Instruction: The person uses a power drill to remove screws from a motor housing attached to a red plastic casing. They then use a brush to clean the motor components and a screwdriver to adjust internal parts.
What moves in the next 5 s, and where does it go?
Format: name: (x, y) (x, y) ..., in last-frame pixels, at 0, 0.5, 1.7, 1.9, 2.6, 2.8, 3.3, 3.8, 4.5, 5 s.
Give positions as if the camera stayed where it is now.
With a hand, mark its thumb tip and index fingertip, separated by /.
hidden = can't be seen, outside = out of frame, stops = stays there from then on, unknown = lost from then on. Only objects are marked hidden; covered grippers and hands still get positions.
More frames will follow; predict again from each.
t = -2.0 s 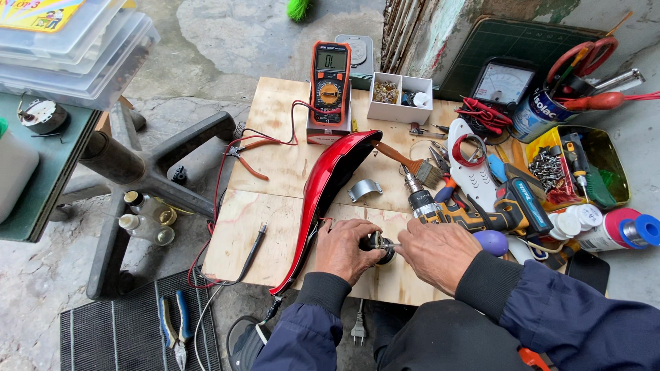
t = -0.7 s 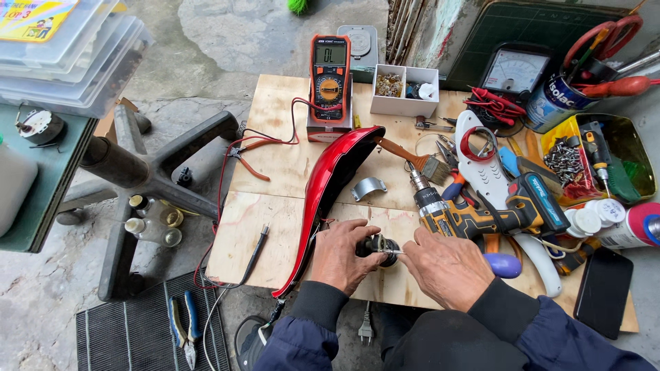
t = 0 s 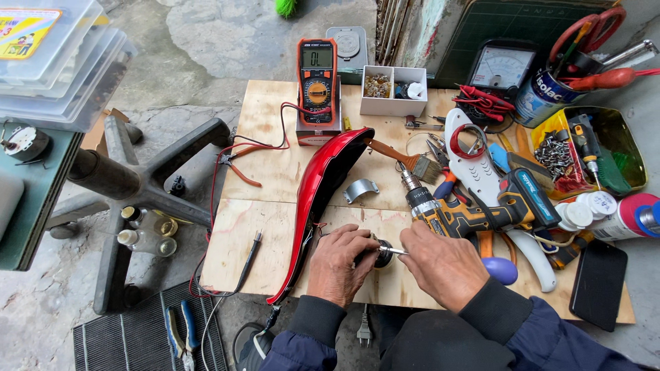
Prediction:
yellow and black cordless drill: (459, 216) (459, 216) (459, 216) (459, 216) (459, 216) (459, 216) (459, 216) (453, 226) (588, 221) (562, 296)
purple-handled screwdriver: (491, 269) (406, 245) (422, 229) (396, 228) (579, 305) (523, 331) (526, 319) (528, 306) (528, 306) hidden
small black motor assembly: (378, 253) (372, 255) (381, 262) (382, 264) (380, 272) (377, 271) (369, 254) stops
left hand: (379, 250)/(375, 247) (374, 256)/(369, 252) (379, 245)/(385, 233) (372, 248)/(378, 243) (396, 316)/(380, 254) (364, 323)/(380, 256) (372, 279)/(358, 242) (368, 261)/(362, 238) stops
right hand: (402, 259)/(412, 248) (383, 248)/(381, 251) (397, 232)/(396, 235) (392, 232)/(394, 227) (575, 256)/(544, 244) (496, 312)/(493, 317) (487, 250)/(484, 222) (482, 231)/(458, 194) (546, 234)/(550, 211) (514, 299)/(507, 313)

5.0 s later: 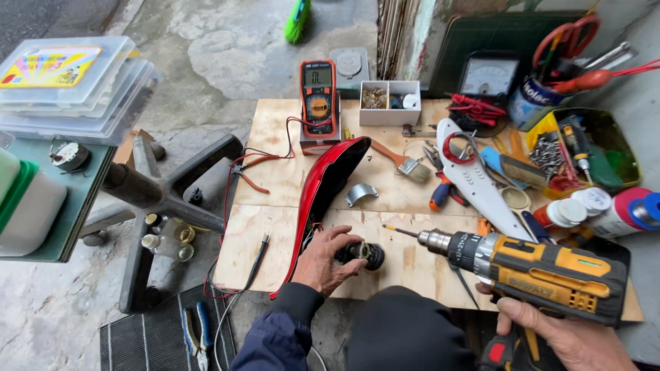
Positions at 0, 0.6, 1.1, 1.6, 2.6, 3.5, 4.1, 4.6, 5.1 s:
yellow and black cordless drill: (538, 283) (513, 288) (511, 288) (502, 282) (506, 289) (507, 272) (509, 275) (512, 275) (507, 281)
right hand: (500, 291)/(494, 305) (480, 307)/(460, 304) (478, 304)/(458, 303) (473, 303)/(452, 307) (538, 303)/(531, 309) (477, 292)/(467, 303) (480, 292)/(469, 312) (485, 292)/(464, 308) (481, 298)/(459, 310)

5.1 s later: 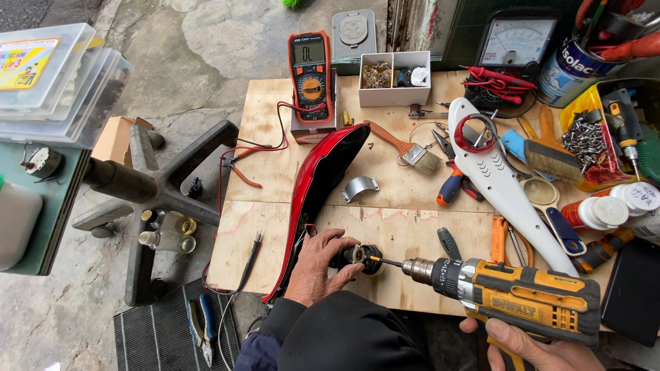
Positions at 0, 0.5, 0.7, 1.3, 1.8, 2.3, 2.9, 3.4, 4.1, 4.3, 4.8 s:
yellow and black cordless drill: (521, 299) (521, 301) (524, 301) (523, 302) (524, 301) (523, 297) (522, 298) (524, 297) (540, 286) (532, 279) (538, 261)
right hand: (490, 315)/(464, 324) (494, 316)/(468, 318) (492, 320)/(472, 313) (494, 323)/(480, 298) (492, 320)/(470, 322) (492, 316)/(467, 328) (493, 313)/(479, 320) (495, 313)/(479, 322) (518, 291)/(489, 295) (514, 277)/(494, 262) (524, 261)/(516, 257)

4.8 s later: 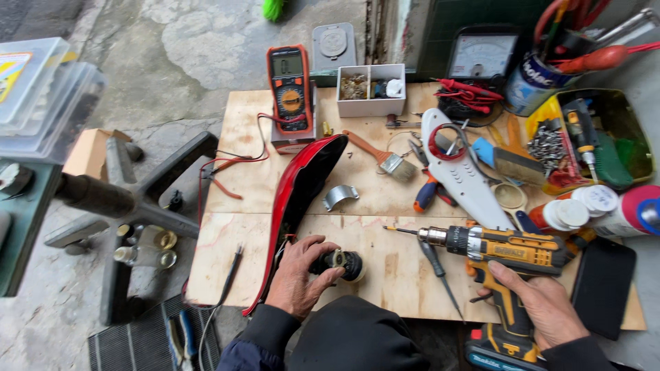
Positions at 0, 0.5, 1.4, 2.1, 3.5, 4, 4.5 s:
yellow and black cordless drill: (505, 263) (492, 260) (486, 262) stops
cream plastic ring piece: (338, 258) (337, 255) (328, 258) (335, 256) (353, 258) (359, 259) (358, 255)
right hand: (492, 263)/(485, 260) (502, 270)/(496, 270) (333, 253)/(336, 252) (366, 241)/(369, 243) (362, 261)/(358, 248) (372, 261)/(362, 246) (372, 256)/(360, 242)

